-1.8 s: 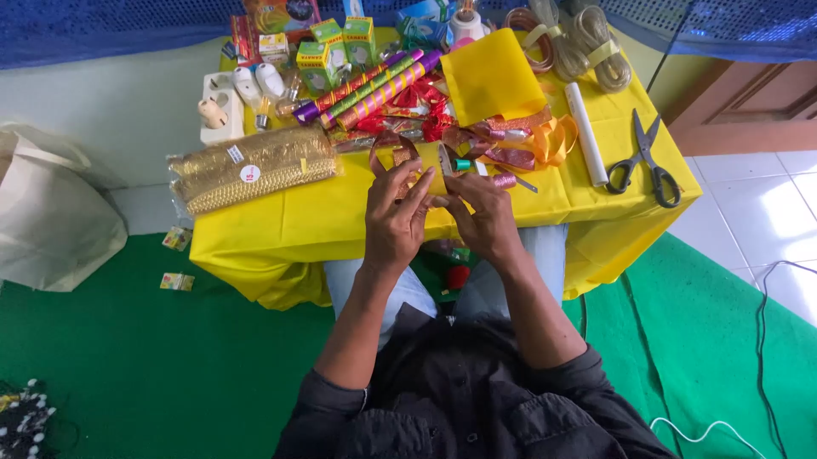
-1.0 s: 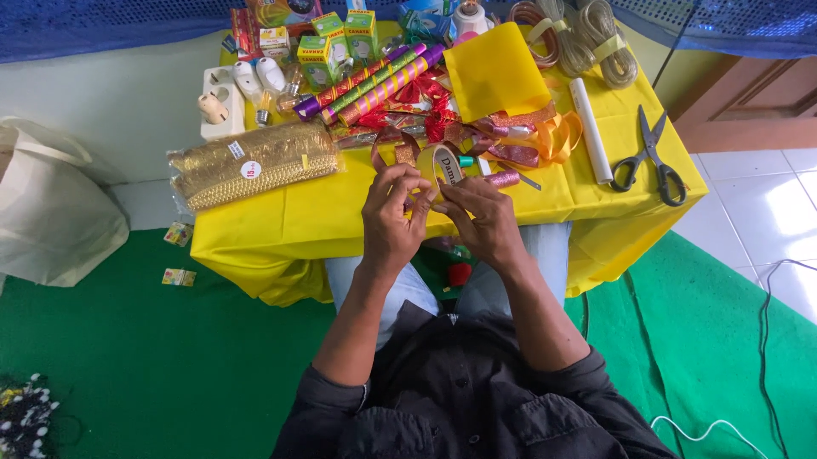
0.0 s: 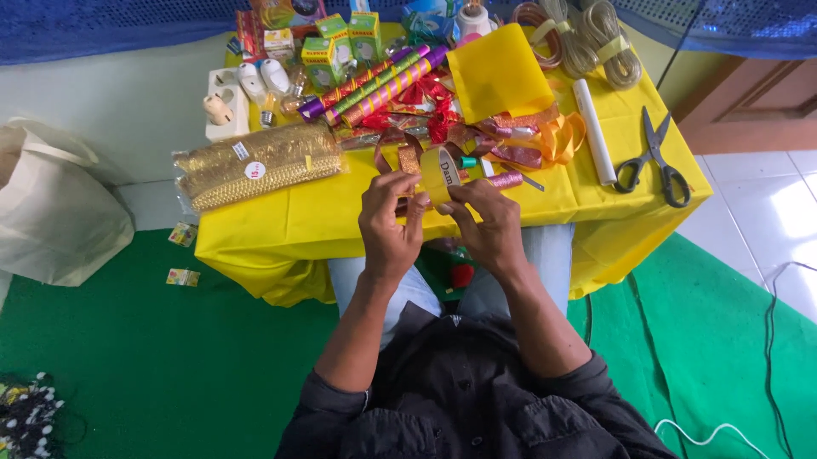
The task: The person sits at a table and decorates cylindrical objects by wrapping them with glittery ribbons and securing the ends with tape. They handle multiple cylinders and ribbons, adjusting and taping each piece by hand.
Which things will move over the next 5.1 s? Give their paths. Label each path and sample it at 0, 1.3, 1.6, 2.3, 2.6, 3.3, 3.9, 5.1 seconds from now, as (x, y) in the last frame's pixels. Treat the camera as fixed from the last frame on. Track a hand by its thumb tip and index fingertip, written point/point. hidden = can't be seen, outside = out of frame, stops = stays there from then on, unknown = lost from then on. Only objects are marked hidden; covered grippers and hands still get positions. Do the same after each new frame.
yellow tape roll: (438, 175) (440, 176) (404, 175) (381, 187) (382, 184) (372, 185) (393, 194) (419, 192)
metal cutter blade: (531, 182) (531, 182) (530, 182) (528, 181) (526, 162) (407, 171) (409, 153) (437, 187)
left hand: (427, 194)/(420, 181) (443, 203)/(429, 183) (406, 191)/(393, 172) (377, 188)/(369, 170) (383, 193)/(373, 171) (380, 193)/(379, 181) (412, 191)/(407, 185) (430, 216)/(415, 175)
right hand: (449, 201)/(445, 194) (452, 203)/(448, 195) (523, 176)/(522, 169) (543, 179)/(539, 183) (548, 169)/(548, 174) (431, 186)/(428, 178) (415, 206)/(421, 169) (460, 192)/(452, 190)

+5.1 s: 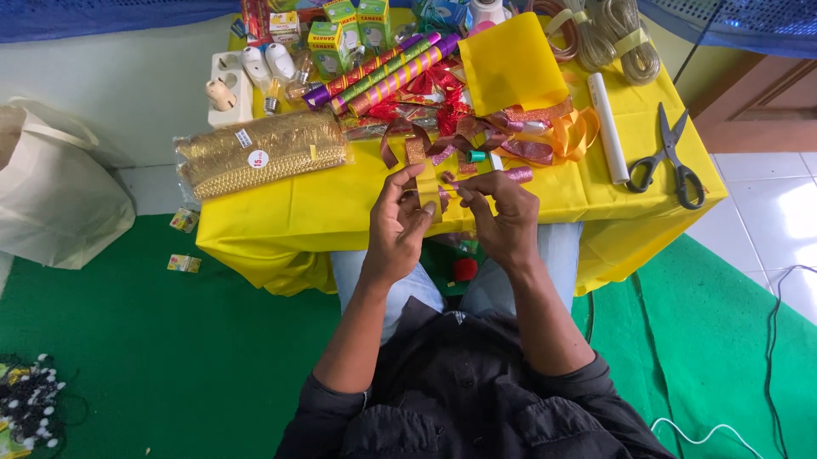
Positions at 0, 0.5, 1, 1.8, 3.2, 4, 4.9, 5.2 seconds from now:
metal cutter blade: (446, 182) (437, 199) (445, 199) (439, 205) (435, 206) stops
left hand: (436, 212)/(423, 169) (445, 216)/(439, 178) (443, 207)/(438, 193) (438, 202)/(416, 168) (437, 204)/(425, 185) stops
right hand: (468, 188)/(460, 185) (462, 190)/(459, 182) (455, 197)/(453, 196) (446, 211)/(441, 208) (444, 210)/(442, 220) stops

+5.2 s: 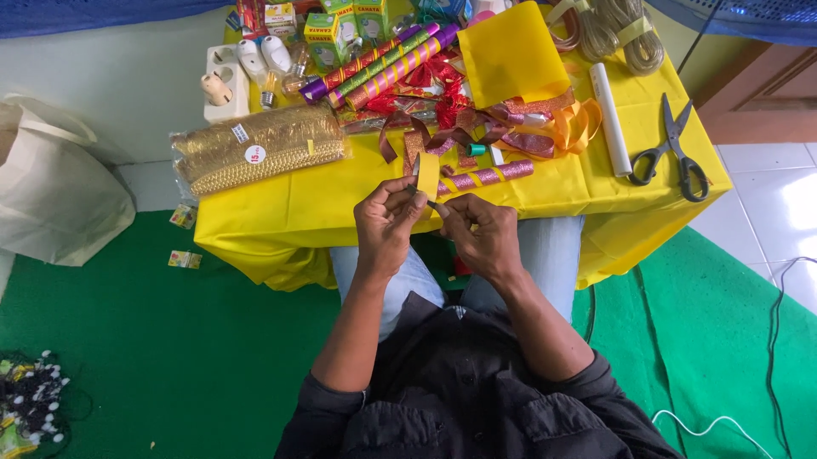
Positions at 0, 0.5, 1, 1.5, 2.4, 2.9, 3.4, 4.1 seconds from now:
yellow tape roll: (426, 175) (423, 171) (424, 170) (409, 174) (367, 168) stops
metal cutter blade: (433, 204) (431, 202) (430, 201) (469, 169) (536, 162) (536, 161) (536, 161) (543, 171)
left hand: (431, 199)/(424, 180) (424, 198)/(418, 180) (426, 197)/(420, 180) (412, 192)/(404, 173) (398, 180)/(391, 164) (394, 172)/(392, 164) (365, 176)/(365, 173) (452, 210)/(452, 205)
right hand: (443, 209)/(439, 211) (445, 206)/(443, 216) (444, 207)/(439, 213) (478, 183)/(475, 189) (556, 170)/(557, 170) (551, 168)/(555, 171) (552, 168)/(556, 173) (466, 211)/(466, 199)

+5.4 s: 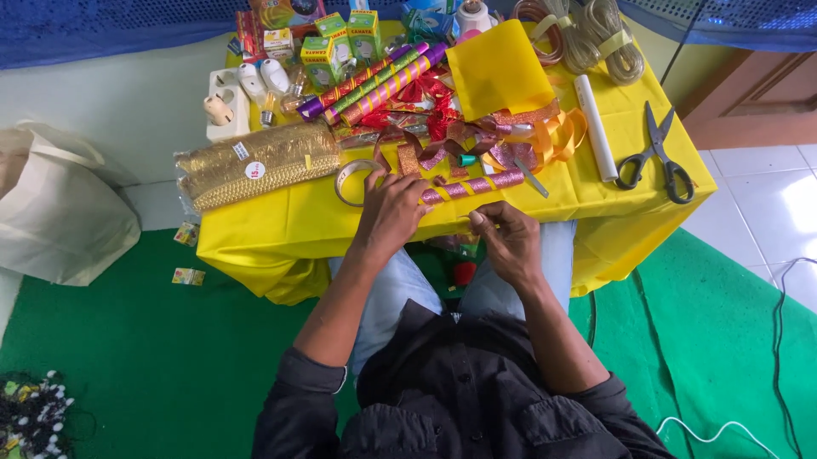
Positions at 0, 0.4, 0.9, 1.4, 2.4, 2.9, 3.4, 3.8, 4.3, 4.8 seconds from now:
pink glitter cylinder with yellow spiral: (461, 189) (453, 184) (385, 102) (392, 122) (386, 123) (382, 125) (370, 140) (359, 150) (357, 151) (366, 154)
left hand: (430, 207)/(428, 186) (415, 198)/(418, 178) (408, 163)/(403, 147) (428, 172)/(419, 158) (430, 167)/(413, 152) (426, 164)/(413, 154) (405, 160)/(403, 151) (402, 152)/(391, 138) (391, 150)/(385, 138) (403, 163)/(387, 147)
right hand: (476, 212)/(471, 214) (476, 214)/(473, 217) (476, 209)/(474, 210) (468, 156)/(465, 159) (456, 171)/(437, 172) (459, 169)/(444, 167) (465, 160)/(446, 171) (462, 159)/(443, 171) (456, 171)/(440, 186) (463, 161)/(445, 183)

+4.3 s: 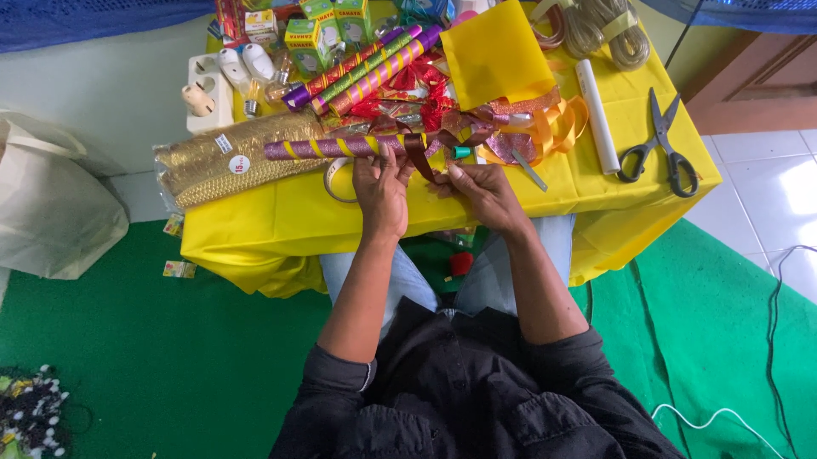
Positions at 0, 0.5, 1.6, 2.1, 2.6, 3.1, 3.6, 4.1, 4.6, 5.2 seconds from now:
pink glitter cylinder with yellow spiral: (346, 147) (356, 150) (372, 172) (367, 165) (366, 153) (362, 176) (363, 175) (371, 170) (369, 168) (365, 165)
left hand: (381, 146)/(375, 132) (395, 160)/(378, 142) (429, 181)/(422, 157) (423, 183)/(409, 166) (423, 171)/(397, 152) (422, 175)/(395, 161) (426, 185)/(400, 170) (430, 191)/(414, 172) (434, 181)/(415, 167) (426, 177)/(400, 161)
right hand: (451, 168)/(434, 183) (458, 158)/(440, 180) (460, 156)/(442, 178) (473, 149)/(449, 159) (469, 168)/(448, 169) (451, 193)/(432, 194) (473, 182)/(452, 184) (479, 178)/(452, 178) (479, 185)/(451, 188) (461, 192)/(441, 188)

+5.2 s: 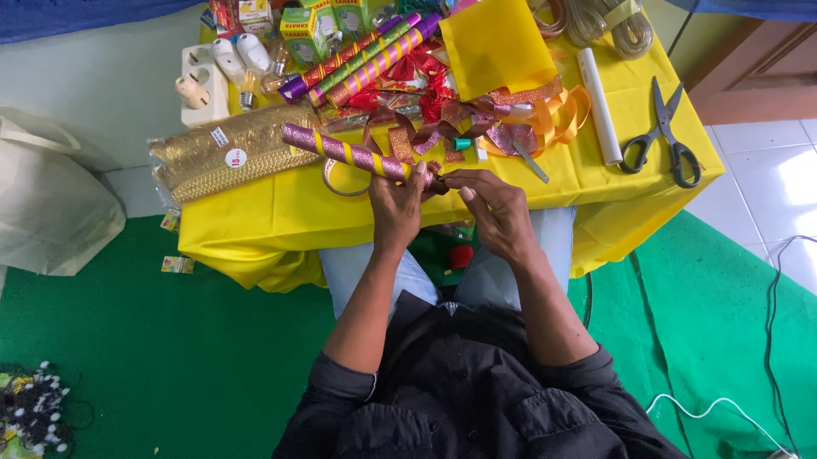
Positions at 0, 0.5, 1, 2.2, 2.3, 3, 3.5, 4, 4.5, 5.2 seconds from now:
left hand: (427, 171)/(400, 155) (420, 164)/(390, 148) (420, 168)/(397, 152) (446, 177)/(416, 151) (445, 179)/(415, 153) (440, 176)/(410, 153) stops
right hand: (462, 187)/(442, 182) (446, 207)/(435, 191) (450, 211)/(436, 199) (449, 220)/(436, 210) (448, 221)/(437, 210) (446, 219)/(433, 215) (465, 185)/(457, 185) (452, 181)/(446, 179) (444, 188)/(442, 182) (442, 193)/(441, 180)

